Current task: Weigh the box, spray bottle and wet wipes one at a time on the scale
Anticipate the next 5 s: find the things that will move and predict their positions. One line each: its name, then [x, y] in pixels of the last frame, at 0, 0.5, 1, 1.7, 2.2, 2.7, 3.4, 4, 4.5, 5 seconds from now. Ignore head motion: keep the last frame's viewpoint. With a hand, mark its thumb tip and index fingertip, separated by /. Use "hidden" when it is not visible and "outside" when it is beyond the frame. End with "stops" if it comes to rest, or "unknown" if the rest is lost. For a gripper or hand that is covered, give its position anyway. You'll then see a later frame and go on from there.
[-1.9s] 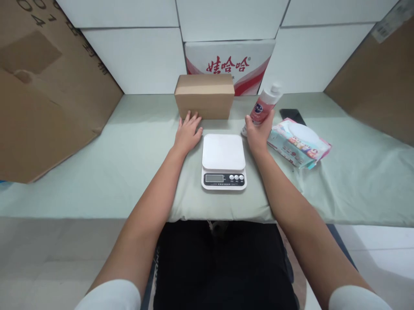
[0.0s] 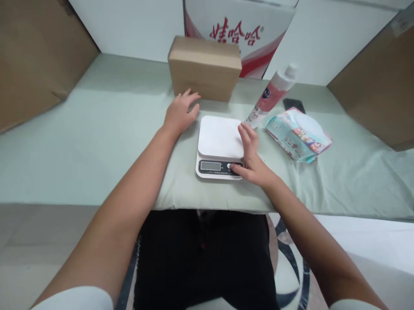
left hand: [200, 105]/[201, 98] [196, 108]/[200, 97] [203, 107]/[200, 97] [196, 107]/[200, 97] [199, 106]/[200, 98] [201, 106]/[202, 99] [205, 104]/[202, 100] [199, 106]/[202, 103] [198, 107]/[202, 110] [199, 112]/[203, 115]

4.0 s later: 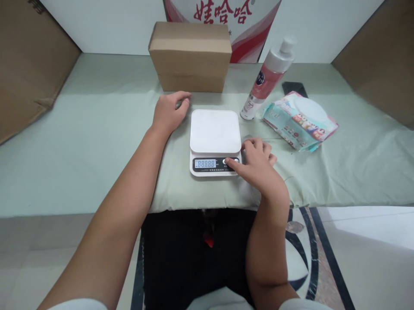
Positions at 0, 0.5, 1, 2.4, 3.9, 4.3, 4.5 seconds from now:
pack of wet wipes: [300, 121] [300, 121] [300, 121] [284, 126] [210, 120] stops
left hand: [190, 101]/[193, 98] [189, 102]/[194, 105] [190, 108]/[196, 111] [197, 100]/[195, 115] [175, 73]/[188, 100] [167, 71]/[183, 98] [162, 68]/[180, 98]
right hand: [227, 158]/[239, 156] [228, 158]/[240, 157] [229, 153]/[233, 148] [271, 139]/[269, 88] [231, 126]/[222, 99] [249, 114]/[247, 98] [258, 109]/[252, 97]

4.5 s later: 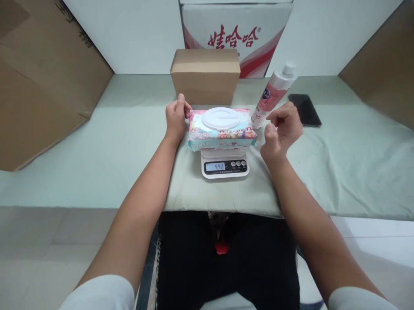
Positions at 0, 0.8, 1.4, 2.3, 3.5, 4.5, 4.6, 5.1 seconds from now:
pink and white bottle: [272, 96] [272, 96] [272, 96] [272, 96] [234, 105] [228, 108] stops
pack of wet wipes: [221, 128] [221, 128] [221, 129] [302, 140] [310, 142] stops
left hand: [182, 88]/[195, 110] [177, 89]/[186, 114] [175, 88]/[181, 114] [201, 103]/[199, 124] [203, 98]/[202, 122] [197, 93]/[194, 120] [197, 93]/[194, 120] [191, 92]/[191, 120]
right hand: [265, 121]/[259, 109] [242, 128]/[245, 102] [218, 146]/[200, 111] [276, 125]/[296, 101] [222, 126]/[227, 108] [259, 102]/[264, 120] stops

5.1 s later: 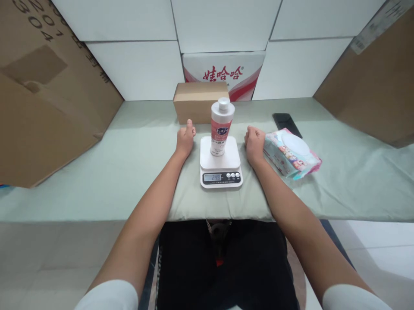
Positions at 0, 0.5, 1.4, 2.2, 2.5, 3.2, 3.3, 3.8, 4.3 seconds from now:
small brown cardboard box: [201, 102] [201, 102] [201, 102] [201, 102] [202, 102] [226, 133] stops
pink and white bottle: [221, 128] [221, 128] hidden [263, 108] stops
left hand: [190, 116]/[190, 138] [190, 116]/[190, 137] [188, 115]/[189, 136] [166, 111]/[167, 107] [172, 110]/[179, 107] [178, 170]/[185, 151] [177, 170]/[181, 150] [176, 171]/[178, 152] [170, 171]/[177, 153]

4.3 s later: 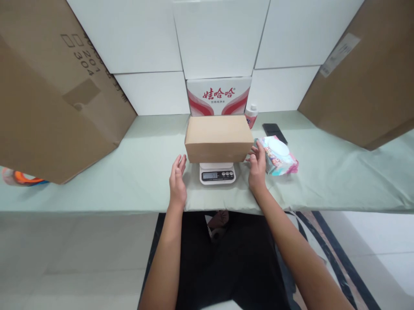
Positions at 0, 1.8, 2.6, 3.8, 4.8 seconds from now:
small brown cardboard box: [219, 139] [201, 116] stops
pink and white bottle: [250, 119] [250, 119] [249, 119] [216, 135] [216, 135]
left hand: [176, 167]/[181, 155] [181, 125]/[185, 125] [188, 129]/[188, 128] [180, 130]/[182, 137] [185, 135]/[178, 142]
right hand: [252, 154]/[256, 141] [217, 115]/[216, 117] [238, 128]/[245, 123] [244, 130]/[247, 136] [224, 132]/[220, 130]

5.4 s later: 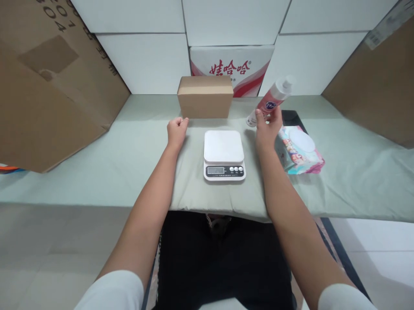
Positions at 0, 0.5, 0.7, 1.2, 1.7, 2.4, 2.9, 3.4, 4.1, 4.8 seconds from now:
pack of wet wipes: [299, 150] [299, 150] [299, 150] [299, 150] [291, 149] [268, 143] [221, 141] stops

